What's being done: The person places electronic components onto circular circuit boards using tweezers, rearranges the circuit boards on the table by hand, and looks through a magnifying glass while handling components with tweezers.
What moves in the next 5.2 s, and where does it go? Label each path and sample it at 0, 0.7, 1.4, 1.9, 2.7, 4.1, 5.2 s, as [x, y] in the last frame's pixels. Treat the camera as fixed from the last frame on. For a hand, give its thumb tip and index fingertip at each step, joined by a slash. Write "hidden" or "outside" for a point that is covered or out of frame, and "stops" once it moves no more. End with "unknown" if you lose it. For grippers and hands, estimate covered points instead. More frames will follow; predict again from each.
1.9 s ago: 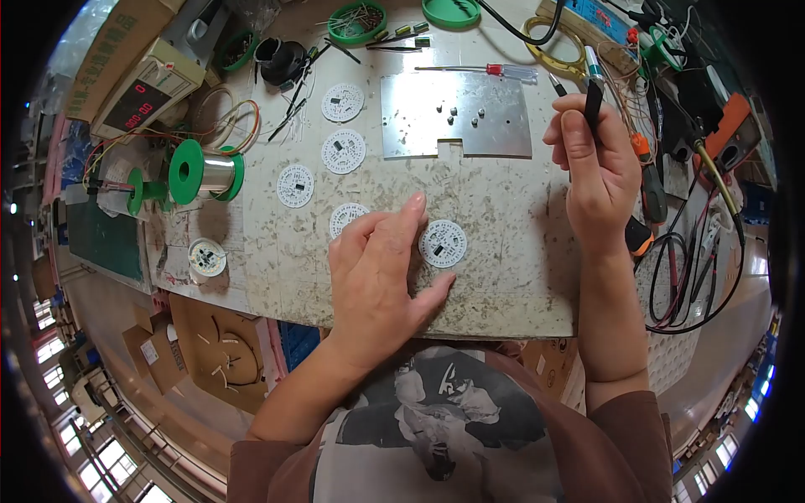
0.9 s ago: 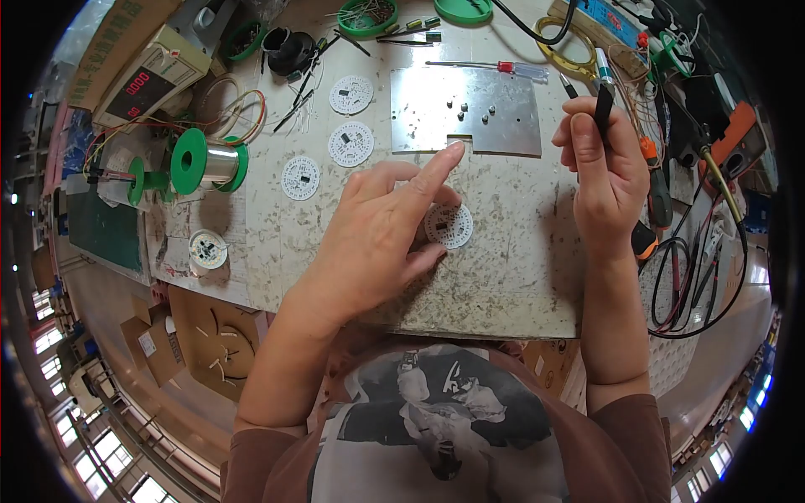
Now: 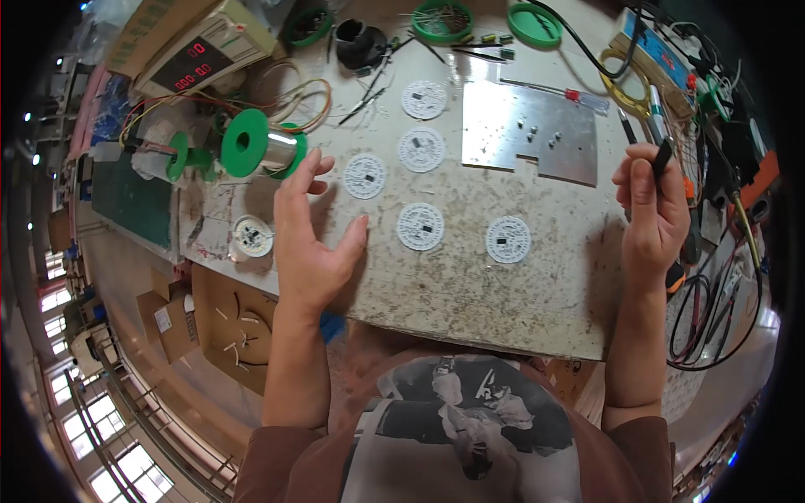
white circular circuit board: [421, 150] [421, 150] [421, 150] [421, 150] [421, 149] [424, 157] [431, 164]
left hand: [361, 224]/[318, 149] [359, 204]/[324, 126] [359, 203]/[323, 126] [361, 208]/[327, 132] [417, 175]/[397, 89] [410, 177]/[432, 77] [421, 117]/[429, 33]

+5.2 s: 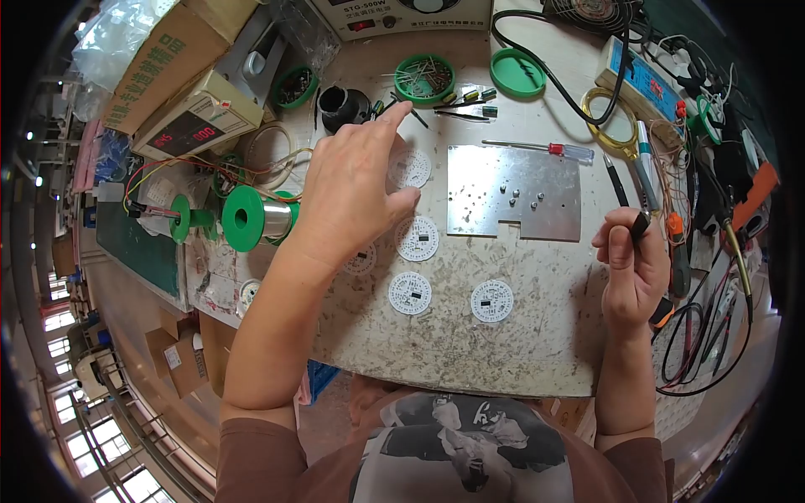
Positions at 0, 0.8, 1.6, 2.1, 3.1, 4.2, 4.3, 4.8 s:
white circular circuit board: [410, 169] [408, 173] [504, 265] [556, 323] [547, 307] stops
black tweezers: [638, 228] [636, 228] [730, 278] [729, 281] [726, 310] [688, 280] [685, 277] [689, 263]
left hand: [405, 190]/[409, 105] [394, 185]/[424, 117] [562, 305]/[589, 305] [560, 328]/[610, 308] [539, 327]/[592, 280] [395, 324]/[373, 287] [398, 324]/[376, 283] [346, 345]/[280, 326]
right hand: [617, 229]/[608, 219] [615, 228]/[608, 218] [718, 271]/[710, 250] [720, 277]/[714, 257] [711, 308]/[707, 285] [674, 281]/[662, 267] [671, 278]/[659, 262] [677, 260]/[666, 243]

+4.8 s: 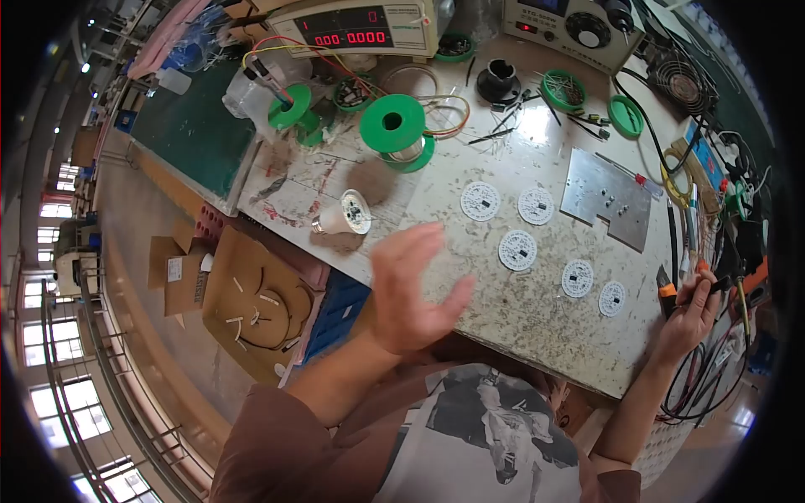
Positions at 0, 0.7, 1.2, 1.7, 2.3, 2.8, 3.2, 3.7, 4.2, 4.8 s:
LED bulb base with yellow diodes: [352, 213] [427, 277] [455, 287] [469, 289] [468, 290] [466, 291] [471, 291] stops
left hand: [464, 276]/[427, 227] [457, 307]/[420, 234] [489, 321]/[453, 240] [499, 326]/[469, 239] [499, 325]/[460, 237] [495, 324]/[463, 240] [500, 324]/[470, 242] [504, 325]/[467, 238] unknown

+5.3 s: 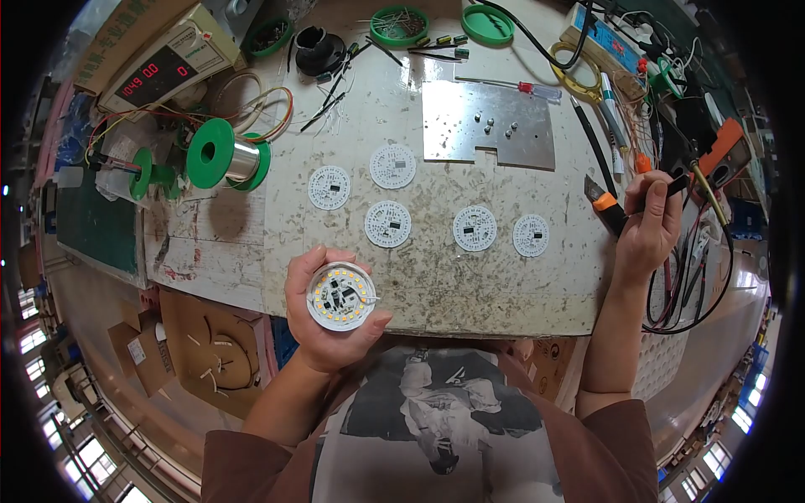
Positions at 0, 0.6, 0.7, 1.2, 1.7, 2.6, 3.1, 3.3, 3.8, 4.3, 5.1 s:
white circular circuit board: [474, 229] [474, 229] [474, 229] [474, 229] [474, 229] [472, 233] [469, 248] [467, 249] [464, 245] [470, 237] [468, 229]
LED bulb base with yellow diodes: [341, 296] [342, 296] [342, 295] [342, 296] [342, 298] [434, 290] [427, 262] [435, 314] [432, 313] [427, 298] [401, 315]
black tweezers: [672, 187] [671, 187] [670, 188] [673, 190] [652, 218] [532, 241] [547, 257] [543, 241] [526, 241] [546, 236] [613, 223]
left hand: [387, 321]/[310, 243] [388, 321]/[311, 242] [387, 321]/[310, 243] [389, 320]/[315, 247] [388, 320]/[314, 248] [462, 334]/[431, 229] [457, 312]/[416, 206] [452, 367]/[438, 254] [447, 352]/[437, 261] [448, 338]/[425, 242] [438, 359]/[386, 264]

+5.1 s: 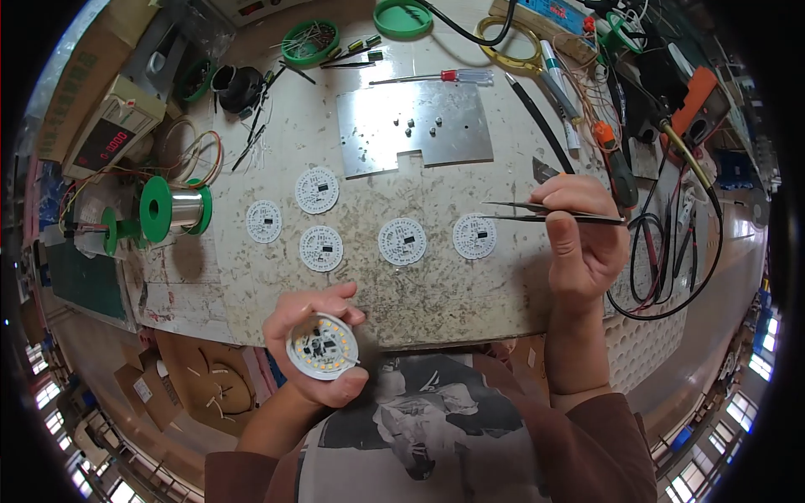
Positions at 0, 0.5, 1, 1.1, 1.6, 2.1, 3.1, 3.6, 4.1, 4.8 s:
LED bulb base with yellow diodes: [322, 345] [288, 349] [245, 336] [245, 331] [237, 330] [236, 329] [251, 324] [250, 313] stops
black tweezers: [553, 215] [572, 224] [564, 220] [562, 219] [567, 211] [437, 206] [484, 171] [493, 196] [488, 209] [503, 211]
left hand: [368, 382]/[299, 298] [336, 365]/[253, 318] [283, 344]/[211, 308] [282, 343]/[214, 302] [285, 339]/[209, 303] [285, 337]/[212, 301] [295, 327]/[223, 293] [289, 309]/[219, 285] [289, 307]/[215, 285] [293, 318]/[211, 285]
right hand: [541, 215]/[548, 202] [566, 220]/[566, 210] [559, 217]/[560, 209] [560, 214]/[559, 207] [590, 210]/[580, 194] [443, 224]/[470, 182] [503, 169]/[496, 150] [517, 197]/[503, 166] [513, 212]/[502, 176] [520, 217]/[513, 184]

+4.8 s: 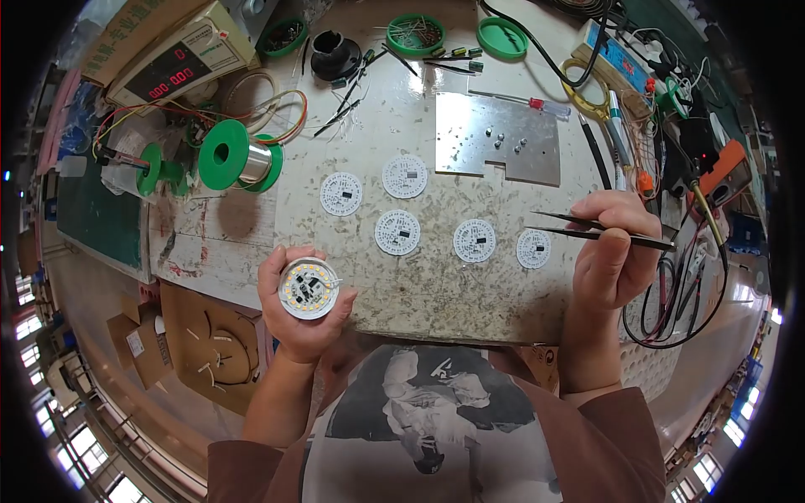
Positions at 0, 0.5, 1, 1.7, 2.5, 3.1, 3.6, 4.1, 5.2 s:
LED bulb base with yellow diodes: [308, 288] [308, 293] [310, 292] [324, 294] [433, 314] [426, 314] [427, 312] [431, 308] [433, 306]
black tweezers: [600, 231] [594, 243] [591, 240] [601, 245] [629, 225] [620, 143] [636, 138] [669, 172] [621, 366]
gold-rimmed magnifying glass: [586, 88] [586, 88] [586, 88] [586, 88] [586, 88] [586, 88] [585, 88] [616, 123] [491, 401]
left hand: [354, 296]/[276, 246] [360, 302]/[279, 250] [356, 305]/[273, 249] [376, 314]/[289, 244] [464, 348]/[425, 261] [464, 344]/[418, 265] [463, 342]/[419, 264] [470, 340]/[425, 257] [471, 337]/[425, 250]
right hand: [616, 238]/[606, 213] [621, 258]/[605, 223] [613, 252]/[599, 219] [626, 261]/[612, 223] [620, 221]/[628, 208] [614, 145]/[611, 128] [621, 138]/[634, 132] [651, 169]/[661, 163] [563, 367]/[572, 338]

